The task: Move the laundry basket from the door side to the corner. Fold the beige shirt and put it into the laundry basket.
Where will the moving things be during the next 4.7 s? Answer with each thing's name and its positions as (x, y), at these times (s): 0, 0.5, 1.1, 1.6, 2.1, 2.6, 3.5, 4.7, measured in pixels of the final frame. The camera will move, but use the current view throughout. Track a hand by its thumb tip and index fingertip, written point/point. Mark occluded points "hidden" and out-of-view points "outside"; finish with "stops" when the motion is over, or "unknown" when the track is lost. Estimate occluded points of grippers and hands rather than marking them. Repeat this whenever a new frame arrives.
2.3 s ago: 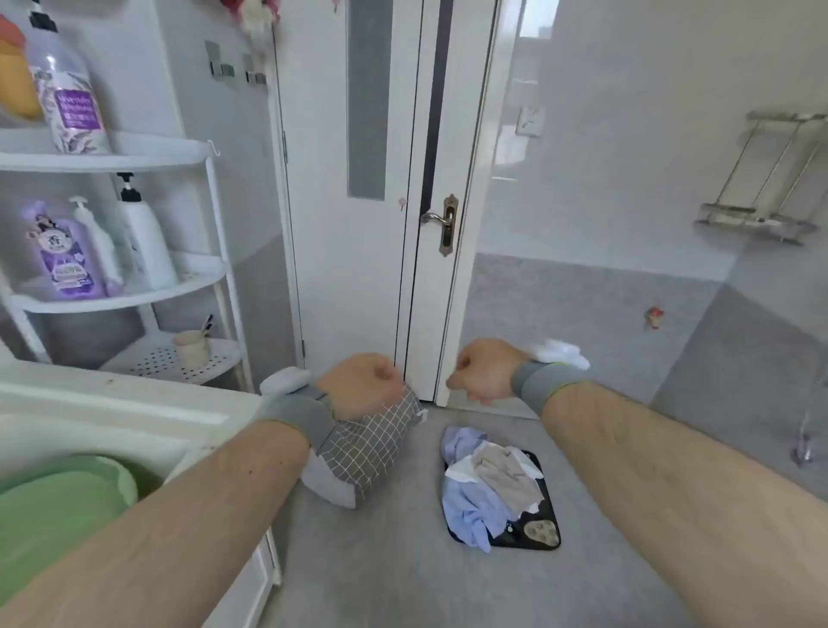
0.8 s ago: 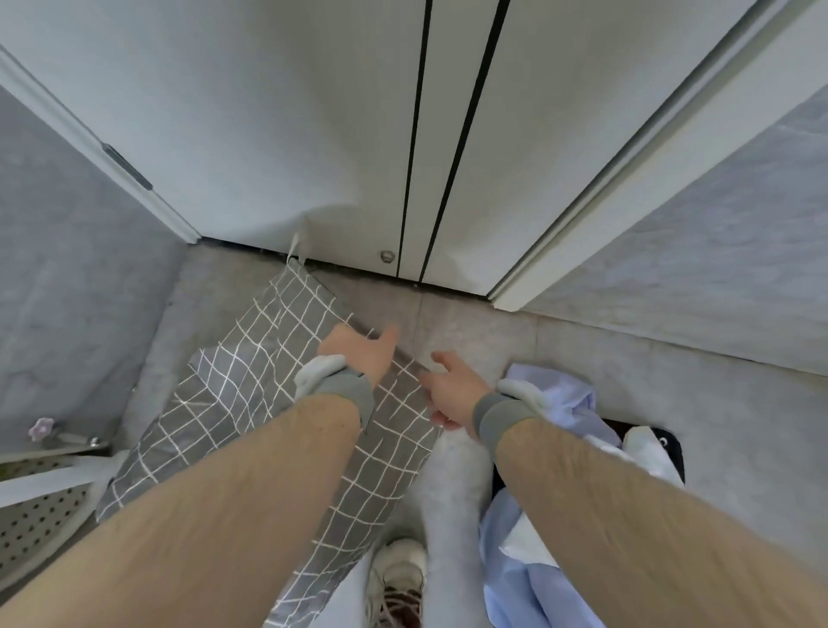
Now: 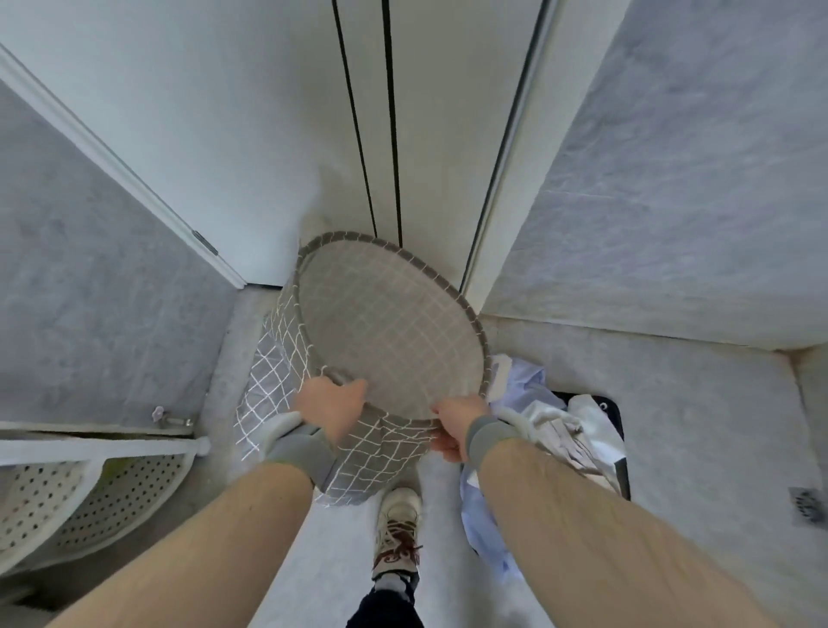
gray checkered laundry basket: (369, 363) (554, 396) (765, 446) outside outside (763, 381) (763, 381) hidden
beige shirt: (573, 447) (573, 447) (573, 447) (573, 447) (573, 447) (573, 447) (567, 463) hidden
left hand: (357, 386)/(351, 404) (609, 502)/(617, 528) outside outside outside (823, 468)/(822, 485) (565, 492)/(568, 494) unknown
right hand: (436, 409)/(434, 421) (767, 546)/(784, 553) outside outside outside outside (582, 490)/(584, 494) unknown

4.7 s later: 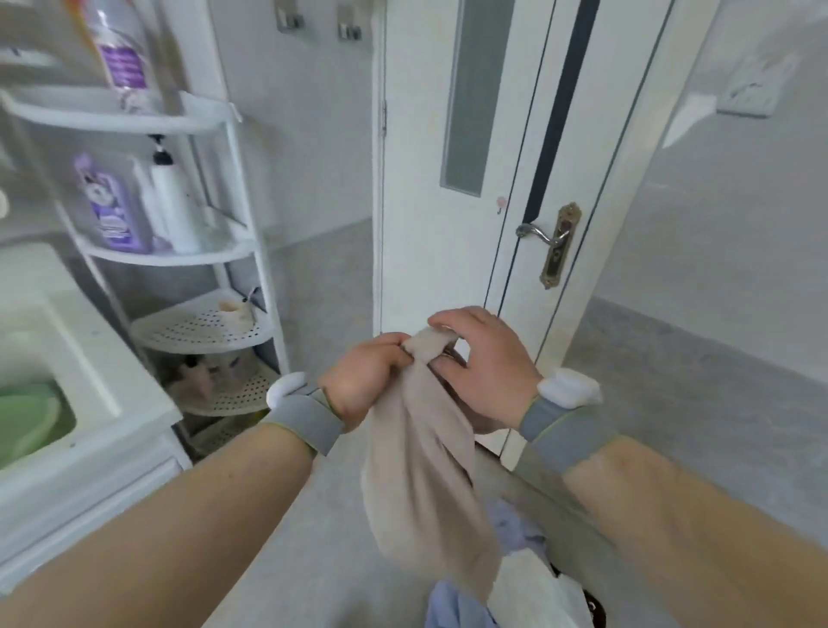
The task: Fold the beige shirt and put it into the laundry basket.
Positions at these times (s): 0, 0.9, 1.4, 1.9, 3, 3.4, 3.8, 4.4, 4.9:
beige shirt: (427, 466) outside outside outside hidden hidden hidden hidden outside
left hand: (407, 371)/(429, 358) outside unknown
right hand: (433, 353)/(429, 326) outside outside unknown

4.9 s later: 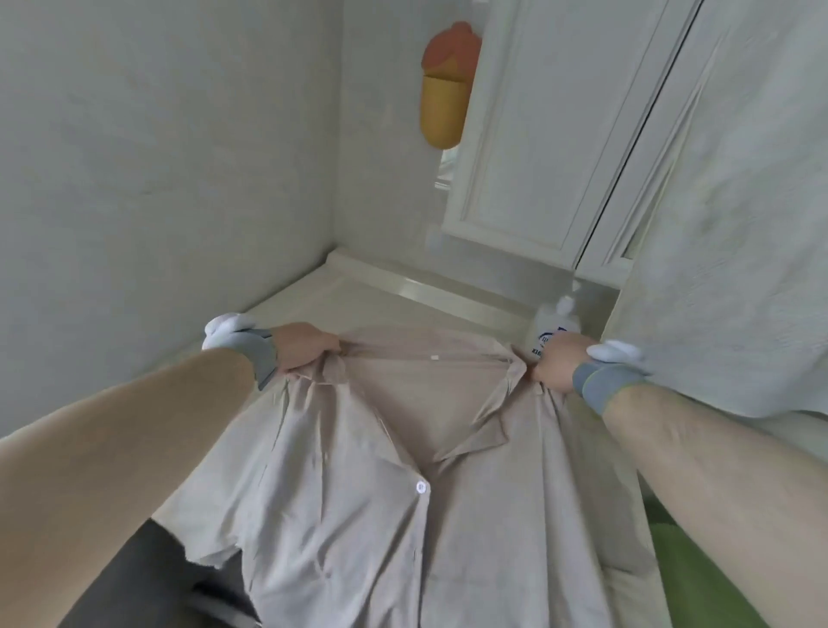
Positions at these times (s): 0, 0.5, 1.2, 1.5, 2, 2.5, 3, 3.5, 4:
beige shirt: (420, 486) (406, 422) (402, 411) (379, 407) (361, 411) (356, 403) (378, 399) (385, 420) (385, 431)
left hand: (336, 346)/(326, 364) (356, 311)/(332, 338) (334, 319)/(313, 319) (282, 345)/(270, 344) (243, 352)/(224, 350) (205, 333)/(194, 328) (323, 287)/(318, 293) (290, 358)/(305, 349) (310, 373)/(305, 340)
right hand: (538, 365)/(547, 372) (502, 332)/(494, 339) (448, 314)/(482, 309) (389, 323)/(384, 313) (282, 373)/(311, 332) (272, 383)/(301, 331) (358, 316)/(348, 339) (360, 346)/(364, 344) (318, 372)/(331, 350)

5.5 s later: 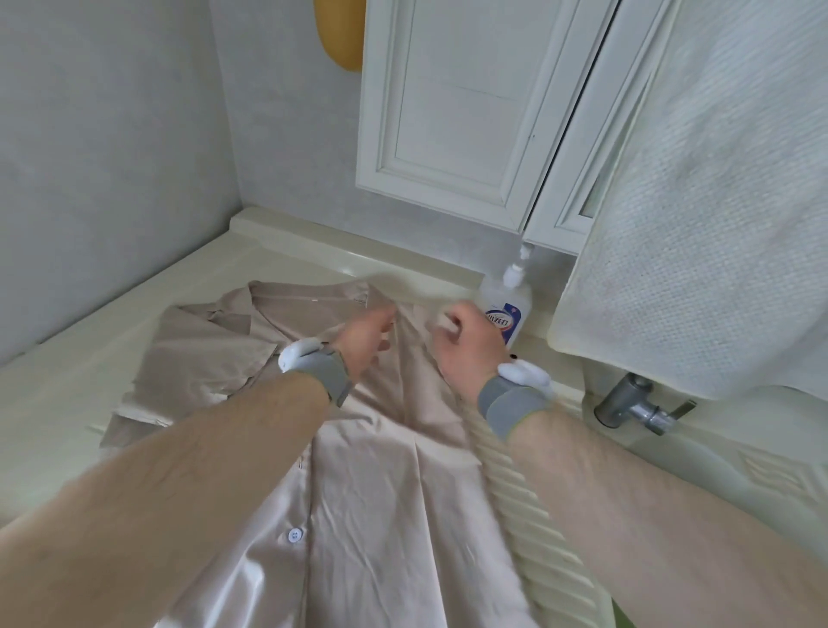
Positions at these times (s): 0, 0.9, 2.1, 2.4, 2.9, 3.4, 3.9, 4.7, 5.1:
beige shirt: (343, 453) (331, 446) (324, 510) (304, 552) (309, 561) outside outside (304, 410) (297, 404)
left hand: (394, 304)/(395, 313) (329, 341)/(324, 318) (228, 478)/(232, 432) outside/(91, 586) outside outside outside (77, 308)/(102, 316) (125, 336)/(129, 345)
right hand: (443, 326)/(444, 318) (440, 395)/(433, 376) (460, 455)/(477, 454) (490, 566)/(514, 541) outside outside/(606, 626) outside (468, 276)/(458, 295) (438, 298)/(433, 309)

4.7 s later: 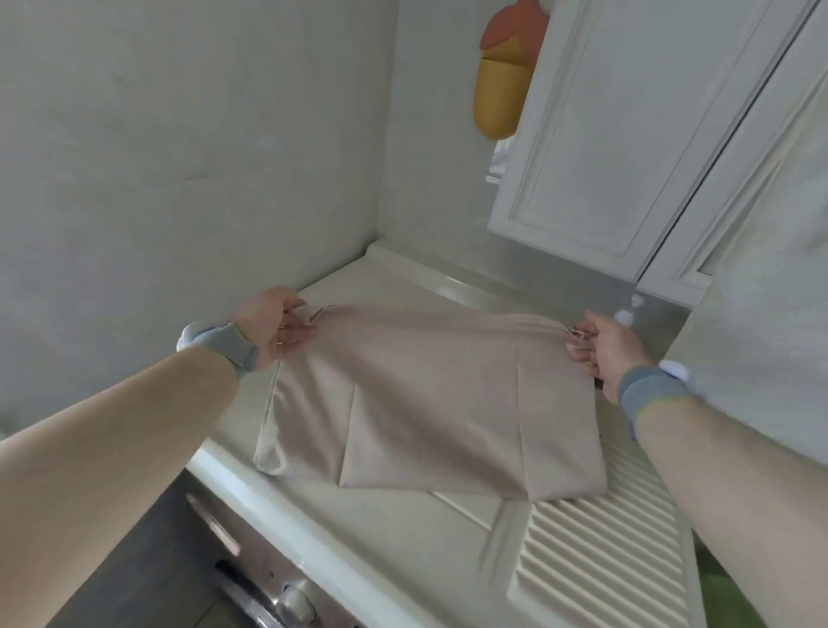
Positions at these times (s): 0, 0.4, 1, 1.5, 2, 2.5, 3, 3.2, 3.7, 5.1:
beige shirt: (433, 401) (419, 399) (426, 402) (432, 403) (447, 409) (466, 468) (466, 472) (481, 438) (496, 373) (456, 285)
left hand: (296, 297)/(307, 305) (306, 324)/(308, 330) (282, 436)/(269, 446) (292, 429)/(285, 432) (352, 342)/(316, 328) (467, 369)/(438, 326) (452, 401)/(458, 347) (401, 438)/(442, 423) (392, 374)/(369, 346) (383, 185)/(384, 176)
right hand: (584, 314)/(573, 328) (547, 331)/(540, 340) (584, 449)/(578, 455) (578, 454)/(575, 454) (572, 404)/(548, 387) (476, 394)/(472, 388) (470, 374)/(477, 376) (490, 334)/(501, 343) (558, 245)/(564, 256) (560, 190)/(574, 180)

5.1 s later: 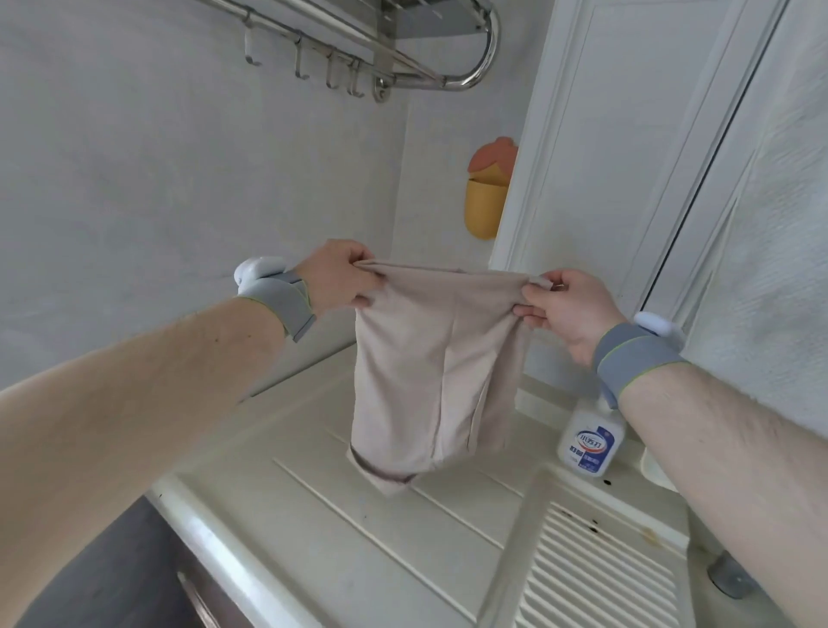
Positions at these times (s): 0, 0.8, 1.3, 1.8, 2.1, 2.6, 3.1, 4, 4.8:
beige shirt: (437, 369) (412, 549) (418, 533) (411, 539) (408, 537) (415, 547) (412, 544) (457, 511) hidden
left hand: (376, 285)/(377, 279) (330, 571)/(329, 572) (355, 472)/(336, 484) (395, 519)/(389, 486) (401, 552)/(399, 506) (353, 507)/(326, 491) (350, 519)/(336, 532) (404, 465)/(410, 438) unknown
right hand: (524, 290)/(533, 283) (509, 574)/(511, 586) (487, 475)/(488, 481) (430, 505)/(442, 477) (410, 551)/(422, 507) (487, 512)/(517, 508) (455, 515)/(483, 544) (518, 512)/(524, 520) unknown

